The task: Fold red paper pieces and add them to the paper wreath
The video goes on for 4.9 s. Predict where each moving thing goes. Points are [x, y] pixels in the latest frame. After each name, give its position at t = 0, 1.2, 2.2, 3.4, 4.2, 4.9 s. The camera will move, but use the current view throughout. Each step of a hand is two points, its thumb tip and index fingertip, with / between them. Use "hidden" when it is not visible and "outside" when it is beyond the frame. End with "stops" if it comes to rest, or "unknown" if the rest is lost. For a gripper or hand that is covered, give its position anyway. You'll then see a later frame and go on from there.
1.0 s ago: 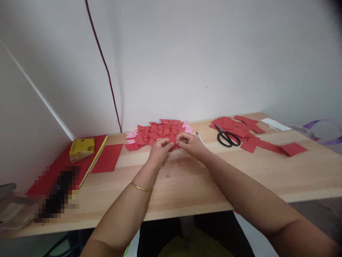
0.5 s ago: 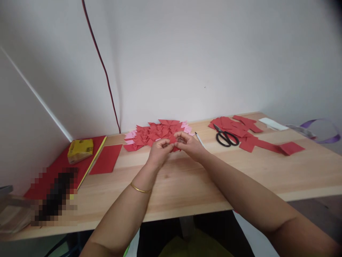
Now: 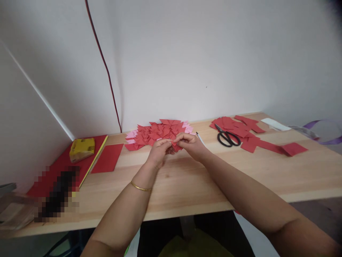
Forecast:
right hand: [177, 143]/[175, 143] [178, 140]/[180, 142] [176, 142]/[177, 143] [175, 143]/[177, 147] [176, 141]/[179, 146] [175, 141]/[181, 147]

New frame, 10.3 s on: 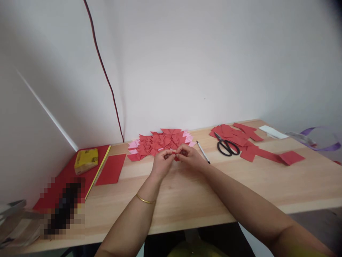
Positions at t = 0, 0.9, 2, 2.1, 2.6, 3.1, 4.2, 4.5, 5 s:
right hand: [175, 156]/[178, 155] [179, 157]/[177, 155] [177, 153]/[177, 156] [180, 147]/[176, 151] [178, 156]/[180, 158] [179, 150]/[177, 153] [177, 152]/[179, 155] stops

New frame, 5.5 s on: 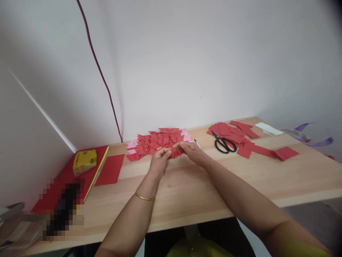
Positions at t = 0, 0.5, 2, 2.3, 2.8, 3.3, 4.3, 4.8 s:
right hand: [180, 144]/[176, 150] [175, 154]/[175, 156] [174, 154]/[176, 155] [175, 153]/[181, 152] [187, 138]/[190, 140] [174, 152]/[173, 152] [174, 153]/[175, 154] [175, 150]/[177, 151]

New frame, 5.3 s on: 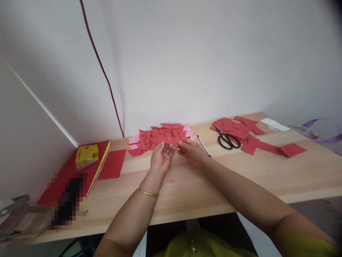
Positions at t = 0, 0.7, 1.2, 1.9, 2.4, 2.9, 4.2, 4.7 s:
white pen: [204, 146] [204, 146] [204, 146] [204, 146] [204, 146] [203, 145] [199, 156] [200, 157]
left hand: [165, 141]/[164, 144] [178, 148]/[174, 147] [176, 147]/[172, 146] [177, 147]/[173, 147] [171, 145]/[166, 149] [173, 145]/[168, 145] [177, 147]/[176, 147] [178, 148]/[177, 148]
right hand: [179, 143]/[179, 143] [180, 143]/[179, 141] [181, 140]/[180, 137] [177, 148]/[177, 146] [180, 143]/[180, 139] [201, 144]/[202, 138] [182, 147]/[181, 147] [181, 148]/[179, 151]

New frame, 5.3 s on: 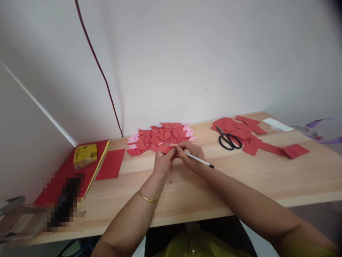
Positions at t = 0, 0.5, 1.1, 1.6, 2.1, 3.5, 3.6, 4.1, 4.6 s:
white pen: [198, 158] [197, 158] [199, 158] [197, 158] [197, 158] [210, 147] [213, 141] stops
left hand: [178, 149]/[178, 149] [178, 149]/[177, 150] [176, 148]/[176, 150] [176, 148]/[175, 150] [177, 148]/[175, 151] [174, 148]/[169, 152] [174, 148]/[169, 152] [175, 147]/[170, 148] [172, 144]/[168, 148]
right hand: [179, 149]/[177, 151] [179, 149]/[177, 151] [180, 148]/[178, 151] [179, 149]/[178, 151] [179, 148]/[178, 151] [207, 133]/[203, 134] [201, 131]/[198, 130] [183, 145]/[187, 145] [185, 143]/[187, 144]

